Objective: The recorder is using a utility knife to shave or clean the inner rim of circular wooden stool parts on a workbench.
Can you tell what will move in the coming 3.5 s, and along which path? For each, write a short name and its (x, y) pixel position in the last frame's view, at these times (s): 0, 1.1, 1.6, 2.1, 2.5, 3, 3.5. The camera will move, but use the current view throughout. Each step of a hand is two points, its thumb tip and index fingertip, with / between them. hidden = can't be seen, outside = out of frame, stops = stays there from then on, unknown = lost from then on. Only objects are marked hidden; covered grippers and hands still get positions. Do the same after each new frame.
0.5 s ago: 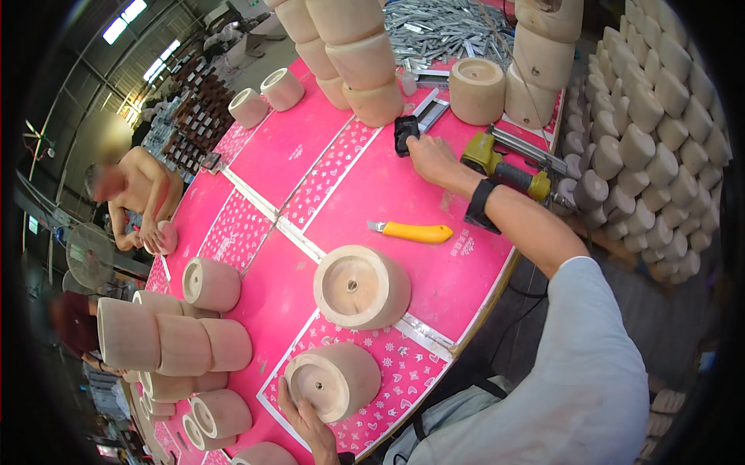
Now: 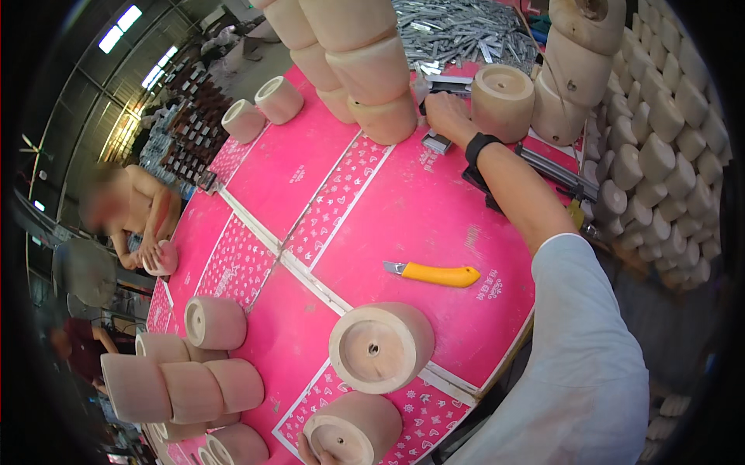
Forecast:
yellow utility knife: (433, 274) (423, 263) (440, 262) (524, 320) (366, 452) (337, 460) (335, 453)
left hand: (325, 449)/(302, 431) (319, 438)/(294, 414) (316, 429)/(295, 404) (324, 420)/(302, 398) (316, 422)/(307, 399) (322, 424)/(313, 400) (320, 427)/(313, 404)
right hand: (434, 110)/(433, 110) (442, 281)/(442, 257) (443, 274)/(450, 263) (533, 313)/(520, 292) (392, 448)/(377, 419) (353, 452)/(358, 440) (346, 445)/(363, 433)

